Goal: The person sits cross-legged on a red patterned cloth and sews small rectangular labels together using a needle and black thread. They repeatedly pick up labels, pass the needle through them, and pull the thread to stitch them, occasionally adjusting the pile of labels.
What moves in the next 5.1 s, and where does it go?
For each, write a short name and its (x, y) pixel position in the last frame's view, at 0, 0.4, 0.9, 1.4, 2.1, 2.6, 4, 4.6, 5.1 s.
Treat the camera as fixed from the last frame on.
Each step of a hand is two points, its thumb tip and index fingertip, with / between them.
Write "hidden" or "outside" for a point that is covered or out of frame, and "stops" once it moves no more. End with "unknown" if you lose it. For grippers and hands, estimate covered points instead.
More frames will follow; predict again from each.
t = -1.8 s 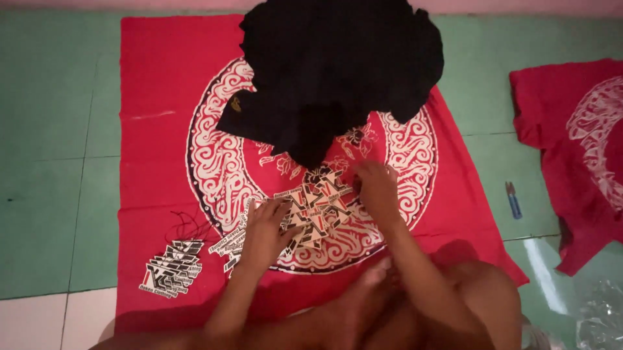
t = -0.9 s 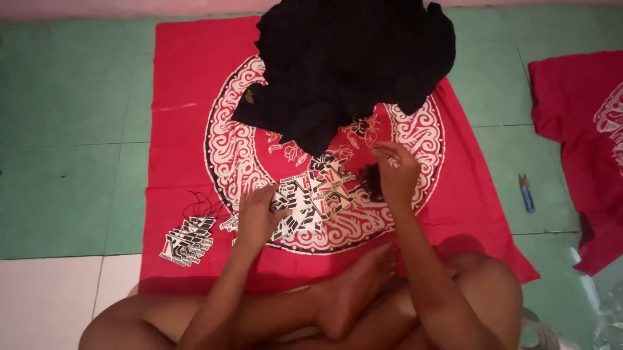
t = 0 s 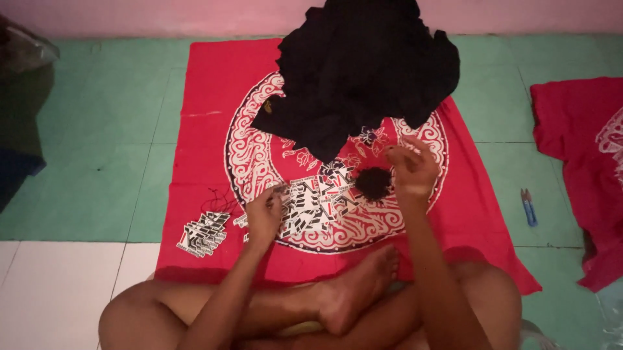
black and white printed label: (282, 194) (280, 210) (276, 224) (282, 221) (271, 216) (270, 214) (269, 208) (287, 213) (290, 216)
short black string: (389, 153) (306, 197) hidden hidden hidden hidden (310, 200) (291, 207) hidden
left hand: (283, 199)/(286, 186) (282, 211)/(283, 206) (277, 225)/(277, 218) (285, 224)/(284, 214) (270, 213)/(271, 199) (263, 205)/(265, 212) (265, 202)/(263, 197) (275, 209)/(282, 202) (275, 213)/(283, 206)
right hand: (391, 151)/(403, 139) (306, 200)/(304, 192) (282, 215)/(281, 213) (287, 215)/(289, 211) (294, 205)/(296, 210) (287, 215)/(286, 213) (325, 184)/(331, 196) (292, 209)/(294, 203) (296, 205)/(297, 204)

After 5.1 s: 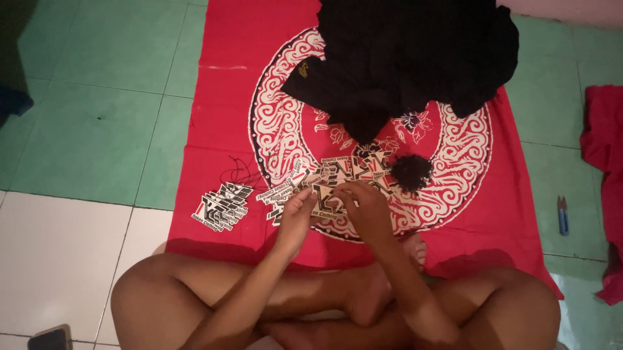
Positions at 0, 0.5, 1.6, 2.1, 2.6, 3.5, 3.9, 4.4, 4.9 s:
black and white printed label: (326, 201) (328, 205) (311, 205) (283, 206) (232, 194) (295, 195) (300, 198) (293, 201) (235, 215)
left hand: (309, 195)/(318, 188) (319, 202)/(325, 192) (317, 203)/(324, 198) (289, 204)/(296, 201) (226, 198)/(233, 187) (287, 196)/(288, 185) (294, 198)/(294, 185) (289, 207)/(295, 199) (223, 213)/(231, 210)
right hand: (335, 191)/(335, 190) (338, 190)/(338, 191) (323, 211)/(323, 208) (320, 210)/(321, 208) (313, 184)/(314, 180) (300, 198)/(302, 189) (306, 193)/(309, 190) (300, 198)/(303, 192) (244, 219)/(238, 211)

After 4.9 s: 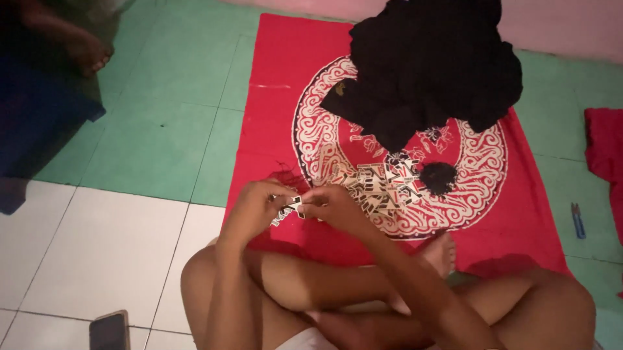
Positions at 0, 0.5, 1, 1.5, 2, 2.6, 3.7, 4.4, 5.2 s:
black and white printed label: (293, 206) (280, 209) (253, 211) (253, 210) (255, 216) stops
black and white printed label: hidden hidden hidden hidden hidden hidden hidden (375, 185) (393, 176)
short black string: hidden hidden hidden hidden hidden hidden (458, 164) (489, 150) (425, 161)
left hand: (290, 199)/(297, 198) (281, 203)/(287, 200) (250, 208)/(252, 202) (249, 202)/(253, 199) (257, 202)/(253, 193) (361, 222)/(362, 211) (371, 193)/(369, 190) (379, 187)/(380, 184) (384, 185)/(383, 175)
right hand: (302, 209)/(297, 202) (288, 215)/(288, 212) (318, 189)/(320, 186) (309, 173)/(309, 170) (340, 176)/(338, 165) (440, 199)/(446, 182) (458, 162)/(461, 159) (492, 145)/(494, 145) (422, 168)/(423, 164)

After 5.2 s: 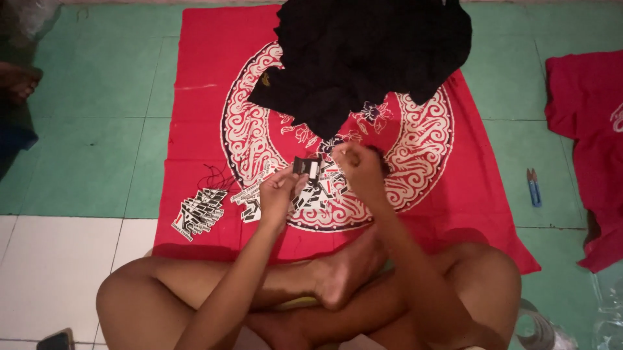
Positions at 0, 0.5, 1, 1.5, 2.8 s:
black and white printed label: (307, 169) (297, 184) (293, 188) (298, 192) (285, 196)
short black string: (334, 150) (300, 180) hidden hidden (295, 187)
left hand: (296, 180)/(298, 169) (297, 194)/(299, 180) (293, 198)/(293, 181) (300, 201)/(300, 185) (278, 188)/(284, 183)
right hand: (332, 158)/(333, 153) (301, 183)/(299, 179) (296, 188)/(296, 185) (303, 193)/(307, 192) (305, 194)/(297, 193)

